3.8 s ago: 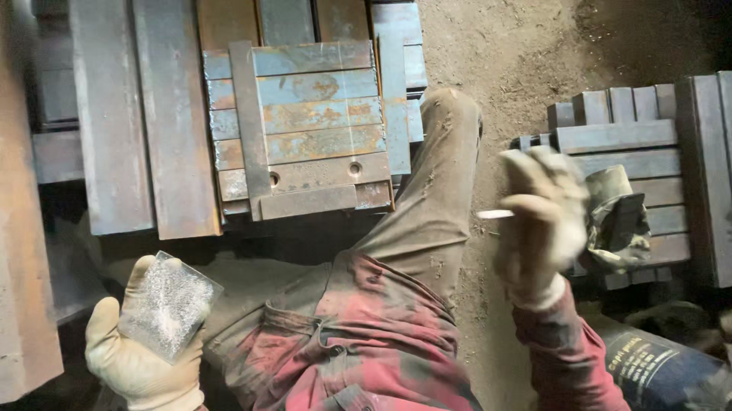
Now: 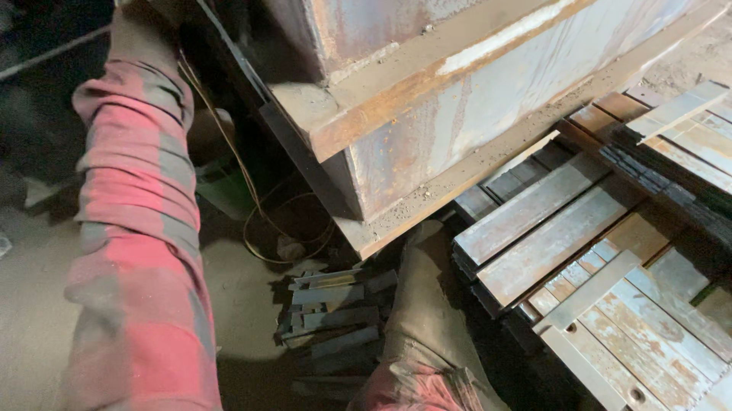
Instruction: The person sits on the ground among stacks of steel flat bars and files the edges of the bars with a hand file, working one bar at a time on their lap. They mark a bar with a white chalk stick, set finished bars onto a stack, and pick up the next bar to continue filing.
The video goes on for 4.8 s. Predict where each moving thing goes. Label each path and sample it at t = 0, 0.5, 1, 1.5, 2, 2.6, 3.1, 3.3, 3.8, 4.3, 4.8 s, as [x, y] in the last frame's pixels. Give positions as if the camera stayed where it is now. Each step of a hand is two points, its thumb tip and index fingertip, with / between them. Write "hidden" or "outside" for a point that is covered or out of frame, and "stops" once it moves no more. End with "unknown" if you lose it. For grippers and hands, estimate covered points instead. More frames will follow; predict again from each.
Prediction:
white chalk stick: hidden outside outside [604, 383] outside outside outside outside [731, 400] outside hidden
L-shaped steel try square: [580, 299] [580, 299] [580, 299] [580, 305] [567, 303] [478, 220] [501, 232] stops
bunch of chalk-marked steel flat bars: [635, 325] [635, 325] [635, 325] [635, 325] [635, 325] [635, 325] [629, 329] [632, 323] [630, 320] [634, 316] [638, 308]

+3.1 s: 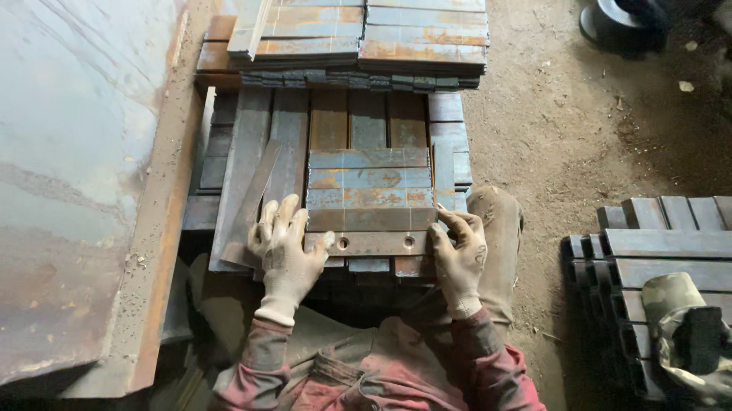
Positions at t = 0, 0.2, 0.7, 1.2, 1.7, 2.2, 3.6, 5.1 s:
white chalk stick: [441, 208] [446, 190] [439, 178] [435, 166] hidden hidden hidden hidden
bunch of chalk-marked steel flat bars: [371, 190] [369, 184] [370, 180] [372, 173] [371, 164] [372, 169] [378, 171] outside
left hand: [331, 237]/[307, 214] [324, 226]/[300, 199] [319, 209]/[304, 183] [325, 195]/[309, 166] [333, 183]/[315, 143] [331, 189]/[327, 157] [368, 194]/[358, 158] outside
right hand: [434, 224]/[438, 208] [432, 210]/[440, 194] [427, 197]/[438, 178] [425, 187]/[432, 172] [418, 175]/[424, 143] [421, 179]/[433, 138] [425, 179]/[430, 157] [433, 161]/[441, 145]

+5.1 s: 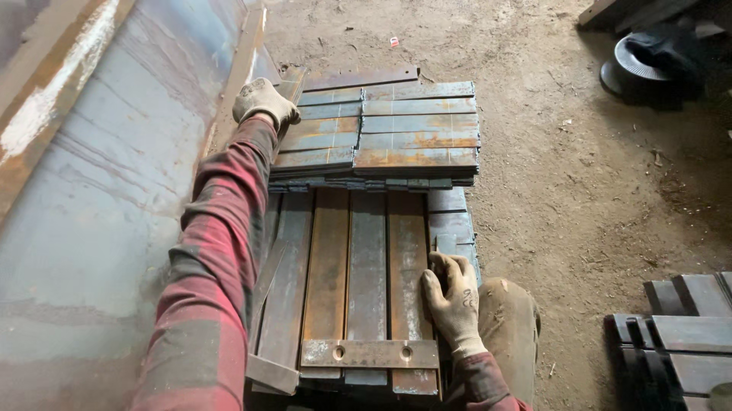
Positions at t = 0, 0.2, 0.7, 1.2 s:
bunch of chalk-marked steel flat bars: [286, 97] [287, 107] [288, 121] [286, 119]
left hand: [298, 117]/[270, 101] [300, 120]/[274, 104] [293, 121]/[245, 91] [298, 121]/[244, 101]

